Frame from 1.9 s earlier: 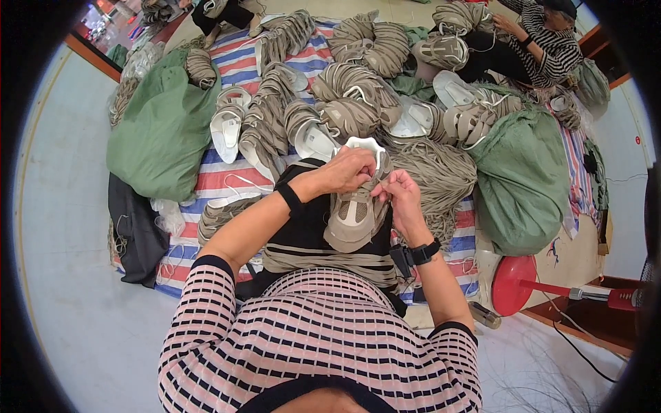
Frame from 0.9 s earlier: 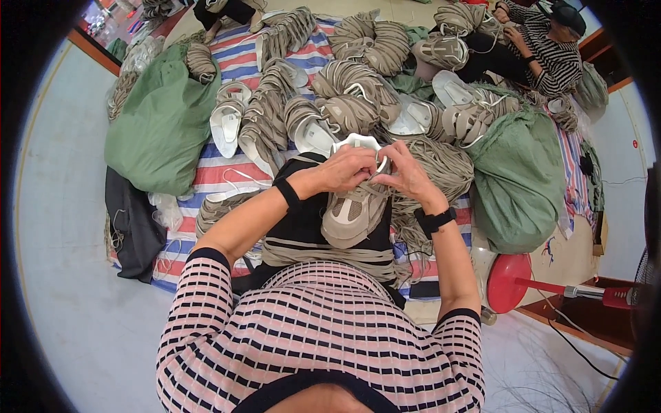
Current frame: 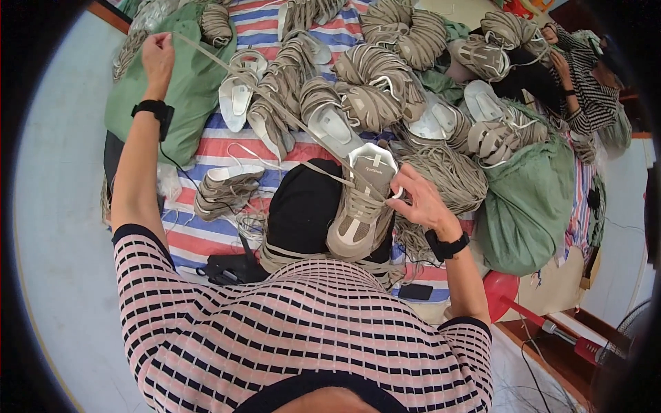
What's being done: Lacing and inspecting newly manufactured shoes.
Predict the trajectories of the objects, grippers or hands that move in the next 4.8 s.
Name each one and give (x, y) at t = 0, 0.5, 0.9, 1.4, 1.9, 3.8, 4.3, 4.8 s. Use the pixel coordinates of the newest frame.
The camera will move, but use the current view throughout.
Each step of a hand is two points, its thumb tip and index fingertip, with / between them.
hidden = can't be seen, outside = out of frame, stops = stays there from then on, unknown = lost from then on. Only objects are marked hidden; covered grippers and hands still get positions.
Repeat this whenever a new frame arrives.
beige sneaker upper: (362, 203) (365, 214) (374, 195) (369, 190) (371, 194) (383, 197) (383, 197) (374, 200)
beige flat shoelace: (302, 126) (350, 185) (356, 188) (362, 189) (372, 189) (370, 186) (373, 188) (377, 193)
left hand: (168, 35)/(164, 37) (329, 144)/(332, 142) (343, 244)/(358, 232) (343, 245)/(358, 232) (342, 238)/(359, 229) (167, 124)/(169, 123) (170, 132)/(170, 126) (362, 179)/(370, 173)
right hand: (392, 204)/(401, 189) (391, 210)/(398, 200) (389, 201)/(389, 194) (381, 204)/(385, 203) (396, 191)/(400, 190) (496, 280)/(495, 275) (498, 276)/(499, 274) (401, 172)/(401, 167)

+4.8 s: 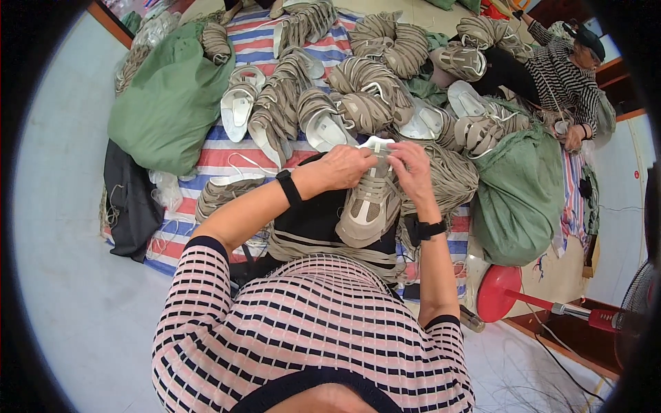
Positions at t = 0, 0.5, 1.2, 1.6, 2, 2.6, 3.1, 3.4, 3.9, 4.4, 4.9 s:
left hand: (358, 170)/(365, 164) (362, 170)/(365, 166) (363, 169)/(366, 164) (364, 169)/(368, 163) (335, 148)/(339, 143) (357, 168)/(360, 164) (357, 176)/(360, 173) (361, 165)/(363, 162) (365, 168)/(360, 166) stops
right hand: (393, 159)/(393, 156) (387, 160)/(387, 159) (386, 164)/(390, 162) (379, 174)/(382, 173) (488, 182)/(481, 170) (414, 167)/(414, 160) (380, 171)/(383, 170) (380, 163)/(384, 168) (379, 167)/(378, 160) (383, 177)/(377, 158) (379, 175)/(378, 165)

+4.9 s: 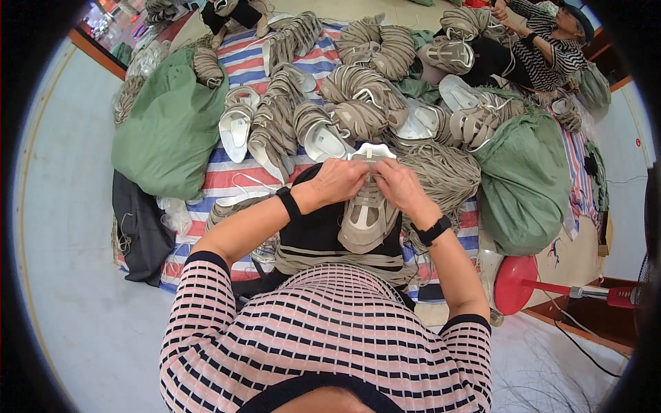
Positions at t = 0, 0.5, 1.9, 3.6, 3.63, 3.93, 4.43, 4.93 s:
left hand: (362, 179)/(363, 173) (360, 182)/(360, 182) (363, 181)/(360, 173) (387, 240)/(380, 228) (387, 243)/(381, 231) (385, 241)/(377, 229) (387, 241)/(383, 232) (385, 240)/(387, 233)
right hand: (379, 180)/(377, 170) (380, 186)/(383, 186) (378, 171)/(381, 169) (390, 170)/(385, 164) (386, 172)/(381, 164) (389, 176)/(388, 173) stops

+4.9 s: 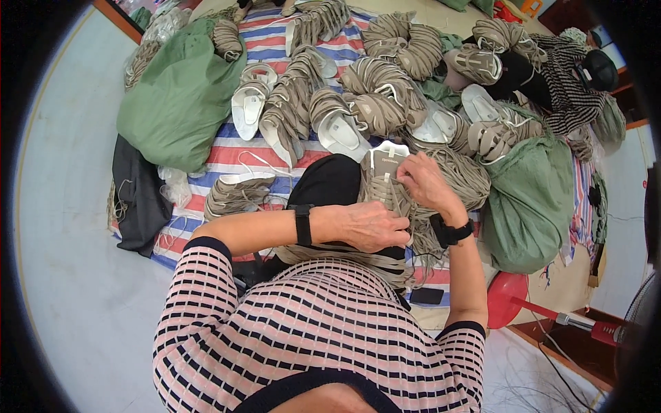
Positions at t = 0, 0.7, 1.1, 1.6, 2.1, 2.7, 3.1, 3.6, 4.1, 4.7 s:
beige flat shoelace: (387, 186) (384, 186) (384, 187) (377, 171) (379, 178) (390, 177) (389, 179) (385, 184) stops
left hand: (392, 242)/(395, 235) (372, 165)/(380, 157) (375, 172)/(377, 167) (254, 125)/(257, 116) (181, 155)/(179, 155) (254, 127)/(254, 123) (367, 166)/(368, 166) (365, 174)/(365, 172) (361, 166)/(355, 168) (357, 178)/(358, 170)
right hand: (404, 179)/(405, 177) (396, 177)/(397, 174) (395, 180)/(395, 174) (401, 241)/(398, 230) (461, 344)/(444, 337) (516, 229)/(513, 224) (405, 149)/(398, 149) (386, 167)/(383, 164) (376, 171)/(375, 163) (406, 150)/(401, 151)

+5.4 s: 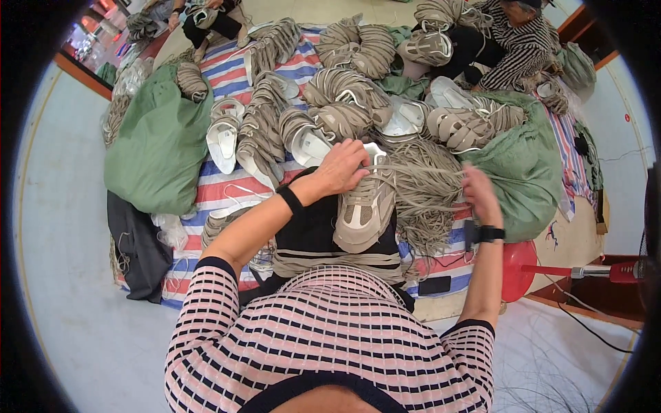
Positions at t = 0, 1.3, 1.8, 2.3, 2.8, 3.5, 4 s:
beige flat shoelace: (387, 172) (373, 189) (373, 188) (368, 187) (321, 158) (330, 164) (338, 151)
left hand: (365, 172)/(364, 165) (371, 172)/(367, 167) (371, 178)/(372, 173) (368, 176)/(369, 172) (167, 108)/(163, 110) (202, 102)/(207, 103) (182, 79)/(185, 80)
right hand: (469, 166)/(465, 175) (390, 184)/(384, 188) (384, 180)/(384, 186) (376, 178)/(379, 157) (379, 169)/(378, 159) (377, 194)/(374, 189) (387, 177)/(390, 175)

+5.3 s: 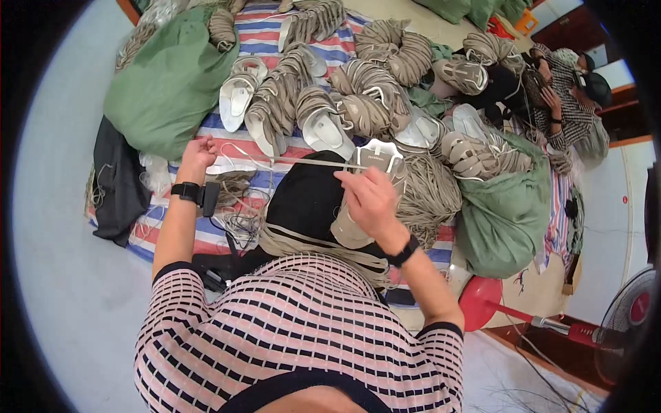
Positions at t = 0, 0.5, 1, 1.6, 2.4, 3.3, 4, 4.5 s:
beige flat shoelace: (336, 165) (381, 176) (375, 178) (365, 181) (394, 178) (368, 173) (382, 176) (376, 178)
left hand: (203, 136)/(205, 133) (305, 137)/(307, 136) (352, 164)/(353, 161) (349, 164)/(348, 161) (351, 164)/(351, 159) (293, 100)/(288, 108) (393, 162)/(393, 164) (377, 158)/(373, 153)
right hand: (352, 187)/(346, 171) (498, 222)/(500, 215) (398, 157)/(395, 153) (364, 167)/(363, 162) (490, 185)/(487, 184) (402, 178)/(402, 172) (403, 173)/(402, 164) (396, 175)/(393, 176)

